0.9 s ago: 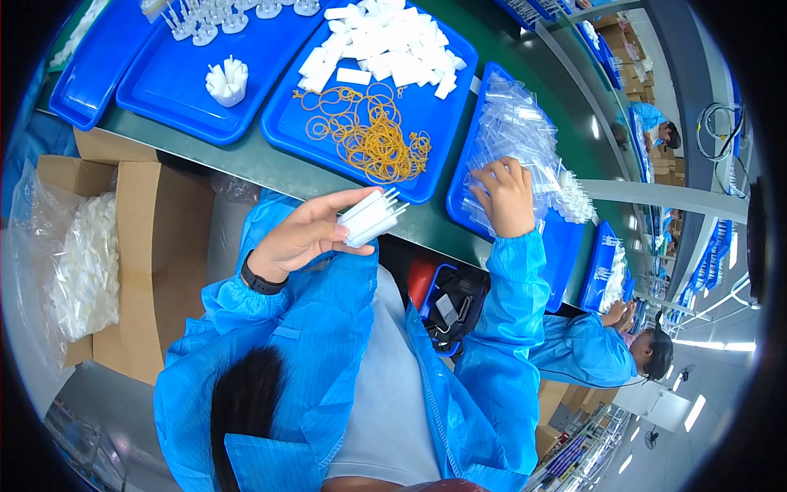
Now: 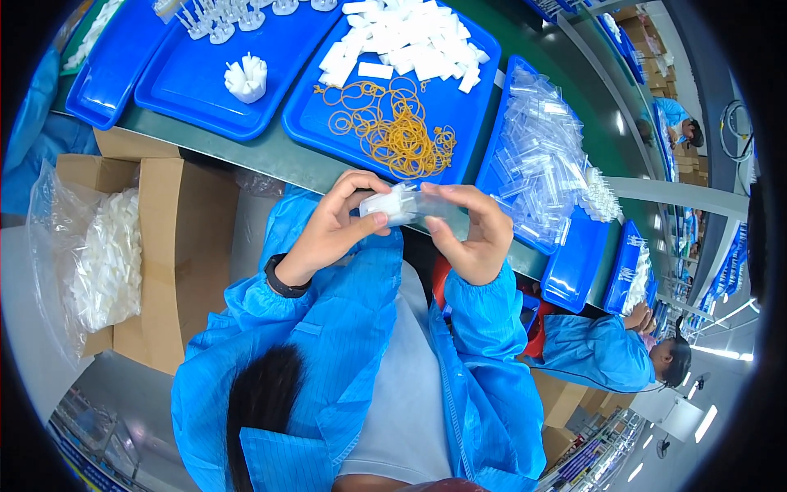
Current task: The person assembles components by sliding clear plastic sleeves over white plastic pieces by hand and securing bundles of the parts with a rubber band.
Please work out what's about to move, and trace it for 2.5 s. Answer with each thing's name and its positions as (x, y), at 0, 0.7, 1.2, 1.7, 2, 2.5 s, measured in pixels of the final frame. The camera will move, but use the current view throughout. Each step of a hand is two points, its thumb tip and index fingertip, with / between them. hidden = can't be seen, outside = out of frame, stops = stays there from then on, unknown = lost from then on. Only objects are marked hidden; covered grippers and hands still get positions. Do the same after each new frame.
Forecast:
bundle of white plastic pieces: (389, 207) (388, 207) (385, 211) (382, 230) (389, 225) (328, 192)
clear plastic sleeve: (439, 209) (425, 207) (429, 213) (386, 218) hidden hidden
left hand: (387, 223)/(391, 185) (392, 218)/(391, 195) (384, 217)/(391, 191) (344, 202)/(375, 203) (361, 215)/(391, 193) (353, 218)/(362, 174)
right hand: (428, 219)/(440, 185) (428, 218)/(440, 190) (434, 230)/(441, 204) (403, 236)/(404, 212) (433, 170)/(429, 157) (437, 146)/(443, 146)

